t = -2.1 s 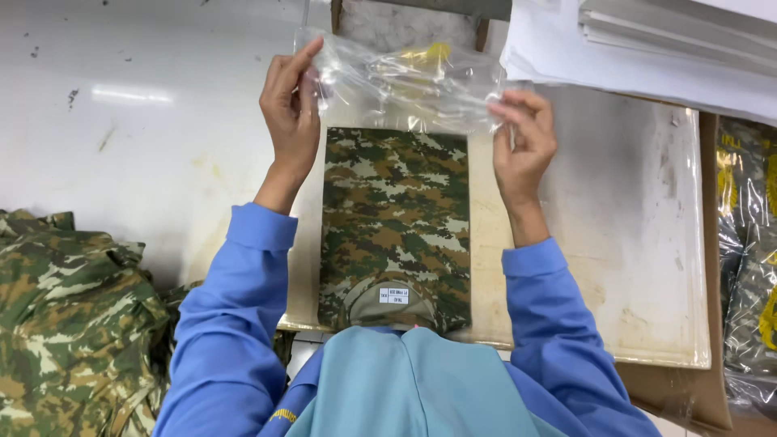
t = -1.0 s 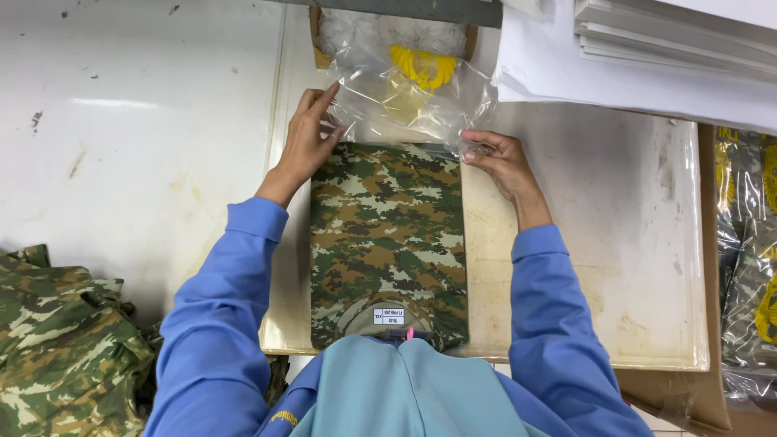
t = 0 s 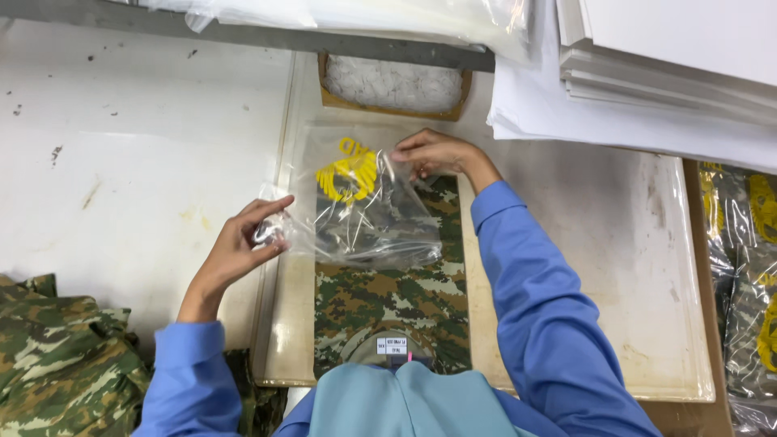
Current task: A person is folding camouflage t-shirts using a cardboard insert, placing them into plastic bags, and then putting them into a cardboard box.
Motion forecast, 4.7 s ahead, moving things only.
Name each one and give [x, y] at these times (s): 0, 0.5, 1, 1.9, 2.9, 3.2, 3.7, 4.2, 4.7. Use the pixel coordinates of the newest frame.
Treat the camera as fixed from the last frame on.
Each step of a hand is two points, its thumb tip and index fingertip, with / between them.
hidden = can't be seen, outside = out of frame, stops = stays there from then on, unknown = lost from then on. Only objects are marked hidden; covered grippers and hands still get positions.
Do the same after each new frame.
folded camouflage t-shirt: [391, 276] [391, 276] [391, 276] [391, 276] [391, 276] [391, 273] [365, 276] [400, 282] [397, 276]
clear plastic bag with yellow emblem: [354, 194] [384, 123] [410, 116] [401, 113] [443, 138] [453, 145] [409, 142] [423, 139] [426, 143]
left hand: [288, 255]/[287, 204] [318, 200]/[307, 159] [352, 173]/[353, 140] [332, 160]/[336, 141] [369, 185]/[382, 143] [365, 186]/[354, 132] [300, 212]/[304, 217] [354, 203]/[358, 197] [350, 212]/[348, 210]
right hand: [394, 157]/[394, 156] [449, 97]/[458, 69] [439, 145]/[433, 140] [460, 163]/[464, 154] [469, 224]/[471, 213] [472, 257]/[471, 239] [326, 197]/[326, 182] [348, 183]/[350, 183] [378, 217]/[370, 213]

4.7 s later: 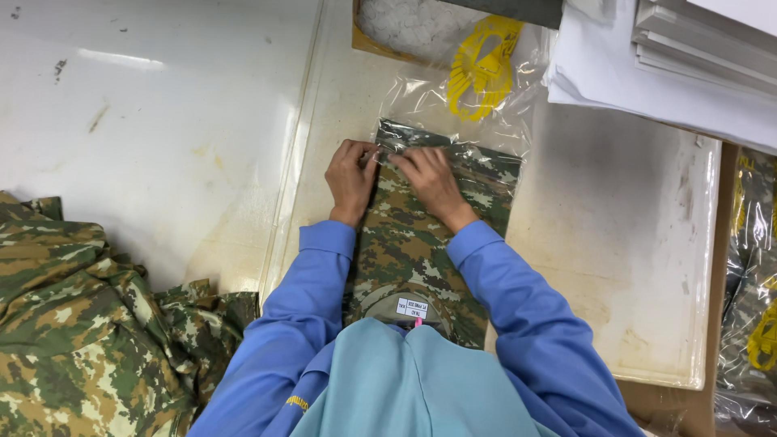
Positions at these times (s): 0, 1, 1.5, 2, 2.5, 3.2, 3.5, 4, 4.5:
folded camouflage t-shirt: [427, 237] [427, 237] [422, 252] [449, 239] [468, 221] [461, 229] [461, 229] [461, 229] [449, 208]
clear plastic bag with yellow emblem: [474, 91] [423, 202] [421, 233] [449, 240] [475, 231] [477, 259] [465, 254] [453, 255] [442, 229]
left hand: [376, 161]/[374, 158] [329, 331]/[329, 307] [360, 311]/[350, 310] [341, 364]/[339, 340] [485, 250]/[494, 217] [457, 236]/[457, 203] [438, 239]/[436, 205] [379, 298]/[369, 268] [374, 330]/[369, 300]
right hand: [407, 170]/[399, 165] [499, 340]/[491, 325] [476, 299]/[476, 284] [479, 367]/[504, 327] [542, 334]/[544, 328] [432, 383]/[432, 360] [403, 358]/[398, 360] [509, 360]/[521, 344] [538, 349]/[550, 341]

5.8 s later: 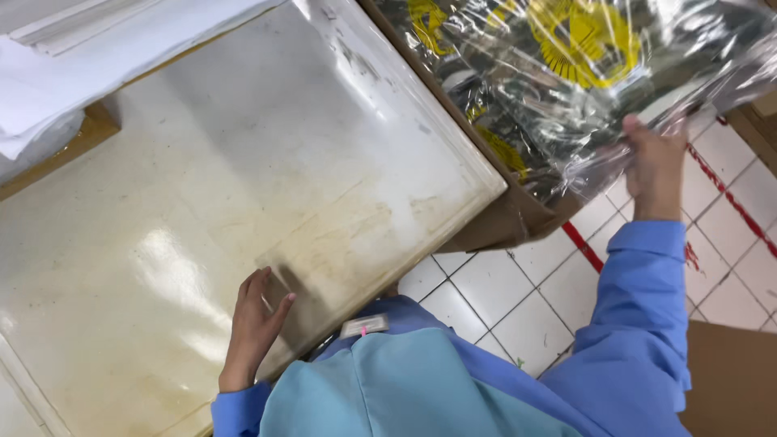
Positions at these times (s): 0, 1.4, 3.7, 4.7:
folded camouflage t-shirt: [595, 55] hidden hidden [450, 117]
clear plastic bag with yellow emblem: [595, 55] hidden hidden [450, 117]
camouflage t-shirt: hidden outside [298, 275] [246, 245]
left hand: [291, 301]/[269, 275] outside [58, 315]/[57, 319] [36, 290]/outside
right hand: [624, 133]/[679, 122] outside [344, 110]/[346, 112] [302, 124]/[302, 87]

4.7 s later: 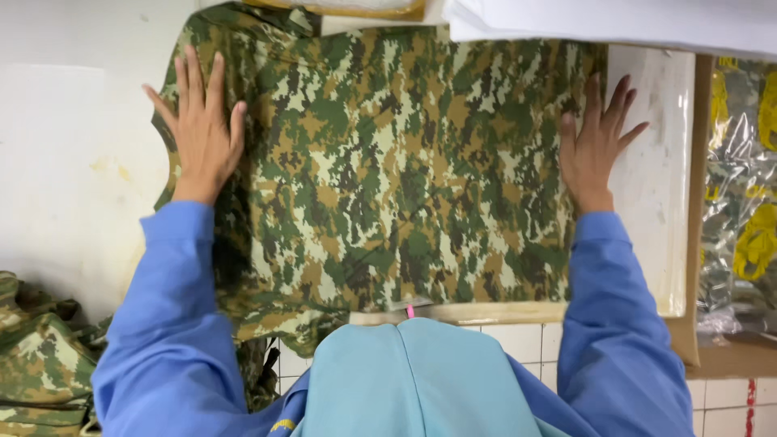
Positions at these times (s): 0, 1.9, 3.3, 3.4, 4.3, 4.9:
camouflage t-shirt: [395, 170] [387, 132] stops
white cardboard insert: hidden hidden [259, 175] [261, 173] [260, 171] [273, 165]
left hand: [244, 103]/[223, 60] [306, 312]/[296, 269] [153, 262]/[124, 246] [154, 262]/[126, 245] [167, 267]/[137, 256] [283, 336]/[276, 324]

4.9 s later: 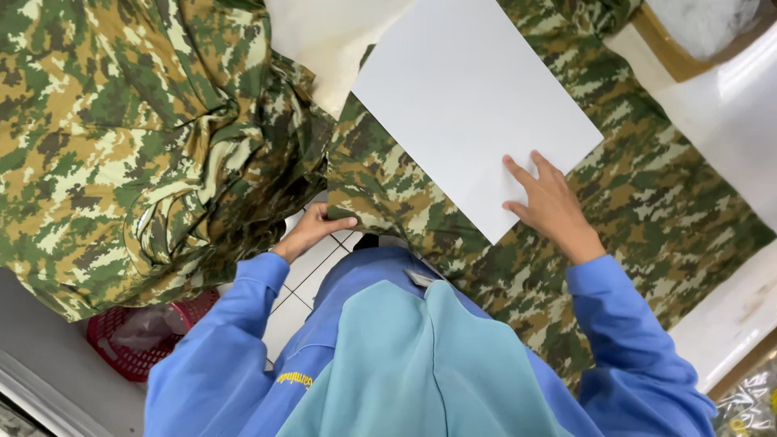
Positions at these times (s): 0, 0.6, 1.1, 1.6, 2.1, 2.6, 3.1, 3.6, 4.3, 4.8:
camouflage t-shirt: [552, 170] [581, 183] [579, 177] [561, 195] [544, 171] [542, 174] [522, 182] [519, 196] [509, 184] [509, 206]
white cardboard insert: [474, 109] [498, 95] stops
left hand: [363, 229]/[359, 215] [502, 73]/[514, 82] [381, 103]/[410, 31] [477, 149]/[525, 130] [510, 168]/[510, 158] [515, 181]/[536, 152] [594, 26]/outside [547, 50]/[558, 38] [553, 172]/[560, 172] [536, 228]/[565, 212]
right hand: [509, 212]/[509, 168] [534, 214]/[521, 173] [512, 204]/[539, 150] [530, 283]/[553, 264] [664, 358]/[677, 353] [666, 335]/[676, 320] [768, 241]/[761, 224] [744, 287]/[741, 288] [682, 335]/[679, 326] [670, 316]/[695, 304]

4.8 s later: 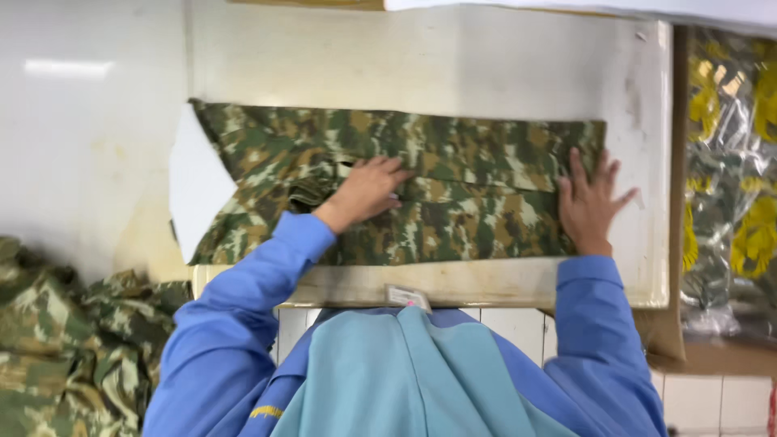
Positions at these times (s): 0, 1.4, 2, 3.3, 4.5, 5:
camouflage t-shirt: [407, 186] [360, 184] [368, 197] [374, 198] [340, 174] [334, 196]
small clear plastic clip: hidden hidden hidden hidden outside [223, 191]
left hand: [400, 213]/[410, 182] [220, 123]/[215, 110] [248, 203]/[244, 182] [237, 198]/[246, 204] [240, 194]/[244, 193] [246, 207]/[248, 200]
right hand: [564, 185]/[575, 157] [270, 209]/[264, 201] [264, 217]/[253, 204] [269, 222]/[255, 208] outside [231, 190]/[218, 191]

